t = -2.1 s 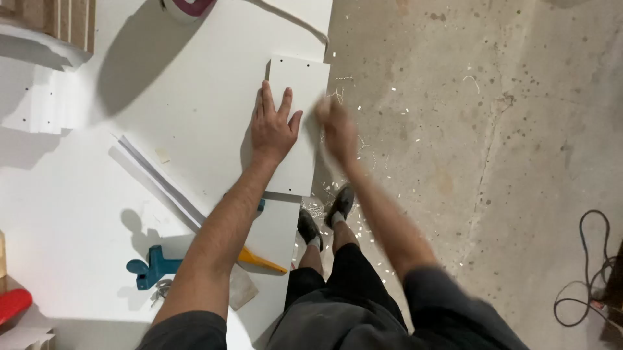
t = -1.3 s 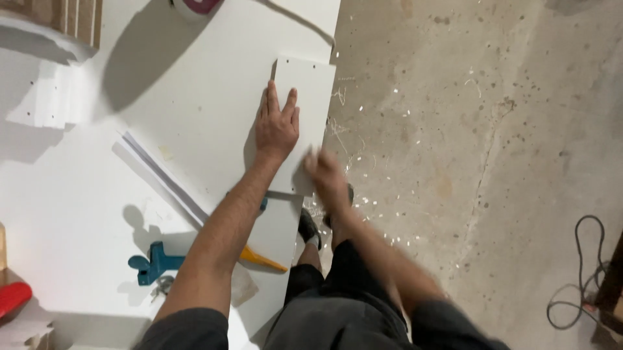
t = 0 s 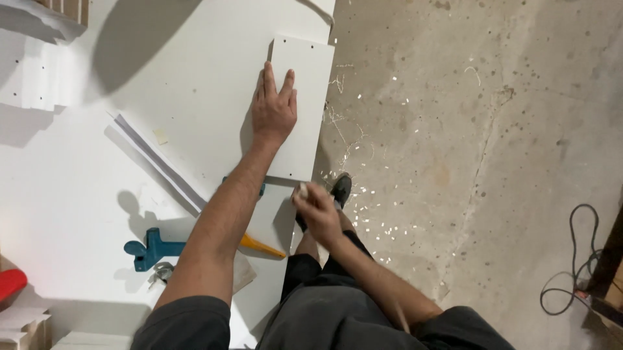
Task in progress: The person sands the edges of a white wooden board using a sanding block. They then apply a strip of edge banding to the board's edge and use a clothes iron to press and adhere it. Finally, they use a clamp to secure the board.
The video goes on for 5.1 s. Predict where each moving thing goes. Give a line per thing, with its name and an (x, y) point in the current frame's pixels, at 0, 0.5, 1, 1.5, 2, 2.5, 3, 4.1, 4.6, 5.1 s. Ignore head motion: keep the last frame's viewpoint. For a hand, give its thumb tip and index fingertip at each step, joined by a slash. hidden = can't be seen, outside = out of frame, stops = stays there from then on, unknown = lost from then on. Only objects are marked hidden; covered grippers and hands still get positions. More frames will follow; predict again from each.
sanding block: (303, 193) (283, 213) (283, 213) (283, 213) (283, 213) (283, 213) (283, 213) (283, 213) (279, 210) (321, 164)
yellow scraper: (257, 246) (253, 247) (308, 218) (308, 205) (318, 154) (334, 77) (370, 142) (254, 256) (257, 251) (257, 251)
left hand: (293, 92)/(292, 71) (295, 93)/(292, 72) (294, 94)/(292, 73) (294, 94)/(292, 73) (294, 95)/(293, 76) (296, 95)/(294, 76) (323, 108)/(321, 107) (296, 101)/(286, 78) stops
right hand: (296, 200)/(298, 187) (251, 250)/(252, 242) (309, 218)/(304, 221) (308, 199)/(308, 207) (317, 149)/(314, 158) (333, 71)/(328, 72) (370, 148)/(365, 141) (253, 253)/(256, 249) (282, 221)/(280, 212) (315, 168)/(317, 158)

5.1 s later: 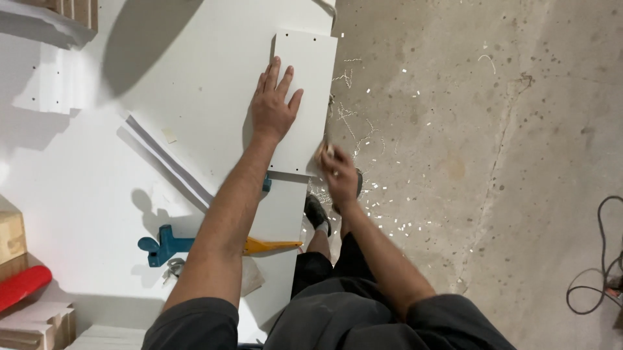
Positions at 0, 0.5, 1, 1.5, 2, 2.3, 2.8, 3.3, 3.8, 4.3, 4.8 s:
sanding block: (328, 156) (328, 145) (326, 131) (309, 169) (326, 137) (332, 80) (333, 41) (326, 42) (324, 46) (317, 209) (364, 199)
left hand: (300, 89)/(291, 67) (300, 87)/(290, 66) (300, 87)/(289, 65) (299, 86)/(290, 66) (301, 87)/(290, 66) (303, 88)/(291, 66) (303, 87)/(291, 65) (296, 86)/(290, 66) (292, 86)/(289, 67) (296, 87)/(292, 70) (320, 124)/(324, 90)
right hand: (321, 160)/(323, 149) (324, 155)/(324, 143) (322, 152)/(321, 141) (309, 168)/(304, 159) (322, 144)/(324, 131) (330, 89)/(332, 77) (331, 58)/(328, 47) (322, 52)/(325, 47) (321, 60)/(326, 47) (315, 224)/(312, 216) (355, 210)/(357, 200)

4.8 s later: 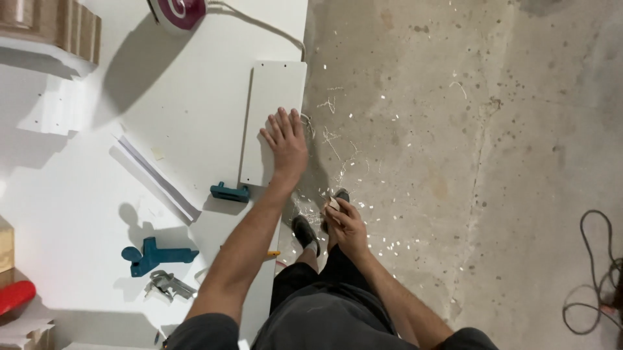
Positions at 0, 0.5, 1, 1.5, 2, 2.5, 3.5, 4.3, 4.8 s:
white wooden board: (274, 123) (238, 107) (262, 112) (279, 132) (275, 139) stops
sanding block: (333, 206) (346, 202) (327, 218) (251, 217) (252, 223) stops
small teal edge trimmer: (230, 192) (230, 192) (230, 192) (255, 199) (278, 205) (299, 211) (305, 165) (346, 123) (304, 164)
left hand: (291, 139)/(293, 110) (227, 116)/(211, 101) (272, 108)/(282, 106) (309, 125)/(306, 127) (282, 144)/(292, 98) (278, 136)/(265, 101) (276, 128)/(265, 105) (273, 127)/(263, 106) (266, 127)/(266, 109)
right hand: (327, 217)/(327, 207) (338, 214)/(342, 202) (320, 227)/(320, 217) (243, 230)/(239, 227) (231, 220)/(226, 214) (290, 212)/(296, 194) (298, 159)/(305, 146) (339, 111)/(341, 102) (292, 168)/(288, 151)

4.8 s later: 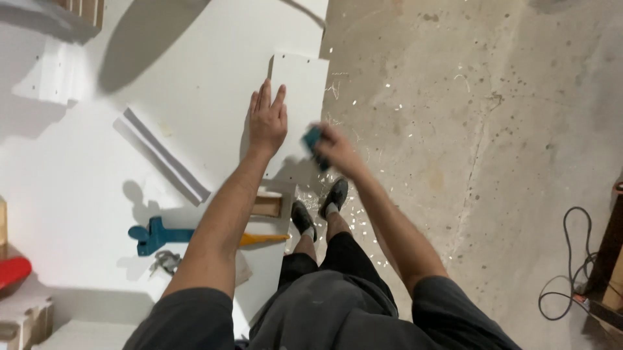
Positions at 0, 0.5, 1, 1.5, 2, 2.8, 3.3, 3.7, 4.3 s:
sanding block: (270, 205) (270, 205) (277, 201) (301, 200) (319, 179) (320, 158) (329, 83) (333, 60) (319, 151)
small teal edge trimmer: (317, 147) (208, 203) (195, 203) stops
right hand: (312, 150)/(309, 131) (234, 233)/(236, 225) (254, 208)/(251, 191) (296, 202)/(296, 186) (311, 188)/(318, 175) (314, 159)/(317, 148) (324, 99)/(324, 89) (324, 71)/(325, 60) (317, 152)/(316, 144)

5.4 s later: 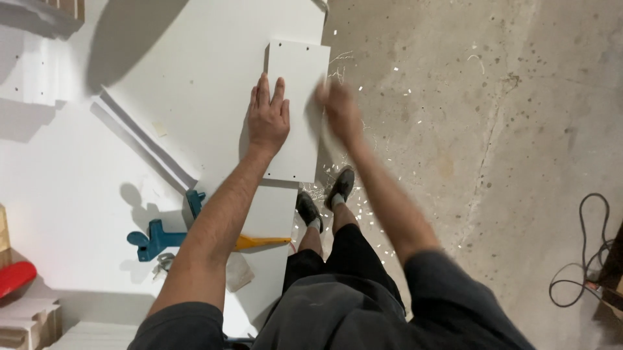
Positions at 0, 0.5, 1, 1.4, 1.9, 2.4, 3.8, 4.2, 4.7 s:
white wooden board: (293, 112) (291, 116) (291, 114) (292, 117) (291, 120) (291, 119) (293, 119) (289, 121) (288, 125)
sanding block: (326, 91) (324, 57) (319, 50) (280, 216) (278, 222) stops
yellow scraper: (258, 241) (258, 241) (258, 241) (258, 241) (257, 254) (308, 209) (351, 104) (367, 161) (263, 269)
left hand: (286, 103)/(281, 81) (284, 104)/(279, 83) (284, 105)/(278, 84) (283, 106)/(278, 85) (284, 107)/(279, 86) (283, 106)/(279, 87) (286, 107)/(282, 89) (381, 147)/(377, 145) (310, 100)/(296, 83)
right hand: (320, 95)/(321, 79) (315, 67)/(314, 60) (310, 69)/(310, 65) (270, 225)/(273, 223) (262, 260)/(263, 251) (308, 208)/(304, 212) (350, 110)/(344, 108) (369, 169)/(363, 162) (265, 273)/(265, 264)

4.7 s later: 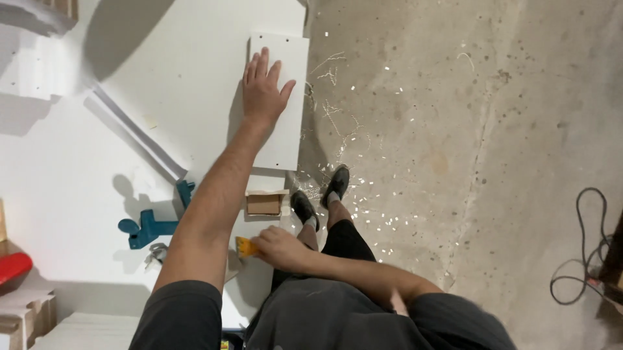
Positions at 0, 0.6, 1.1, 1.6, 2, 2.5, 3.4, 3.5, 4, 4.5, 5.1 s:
sanding block: (267, 203) (268, 198) (316, 173) (306, 161) (309, 113) (312, 87) (304, 30) (298, 72) (305, 138) (294, 156) (304, 34)
yellow scraper: (253, 248) (246, 234) stops
left hand: (297, 80)/(284, 64) (287, 89)/(275, 62) (285, 86)/(275, 62) (285, 85)/(273, 60) (285, 85)/(273, 60) (286, 85)/(274, 61) (279, 84)/(274, 62) (278, 83)/(272, 61) stops
right hand: (255, 251)/(255, 243) (258, 212)/(252, 202) (321, 167)/(319, 156) (302, 165)/(303, 155) (308, 122)/(313, 107) (308, 90)/(307, 82) (294, 41)/(292, 37) (292, 68)/(290, 65) (299, 146)/(298, 137) (292, 162)/(288, 153) (301, 53)/(307, 42)

